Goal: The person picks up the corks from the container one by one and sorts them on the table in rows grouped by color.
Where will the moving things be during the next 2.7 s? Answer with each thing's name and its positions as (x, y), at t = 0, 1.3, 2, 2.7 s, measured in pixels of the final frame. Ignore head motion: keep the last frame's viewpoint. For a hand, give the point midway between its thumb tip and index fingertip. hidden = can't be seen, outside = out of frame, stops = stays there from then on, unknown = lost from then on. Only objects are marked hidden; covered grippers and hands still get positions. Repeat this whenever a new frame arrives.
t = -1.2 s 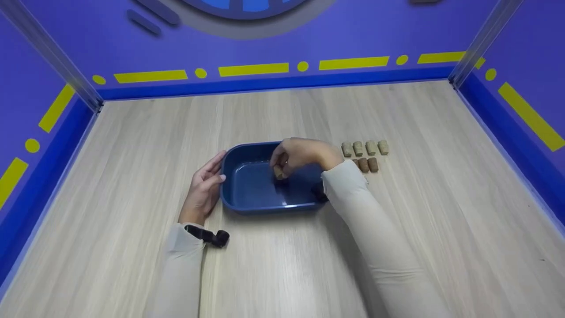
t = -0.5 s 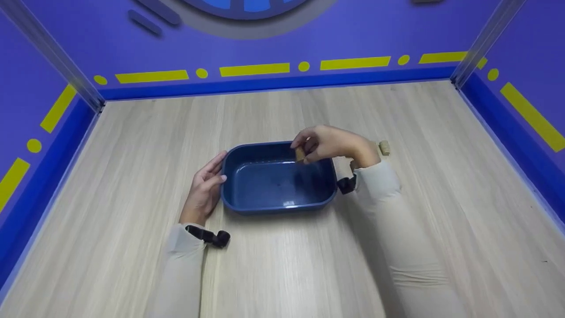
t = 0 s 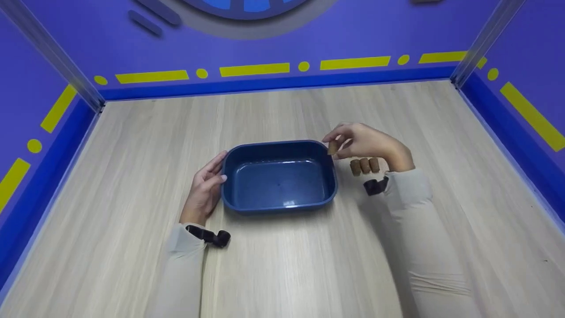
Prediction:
dark brown cork: (333, 148) (376, 149) (391, 160) (386, 164)
right hand: (333, 153) (379, 155) (390, 162) (387, 164)

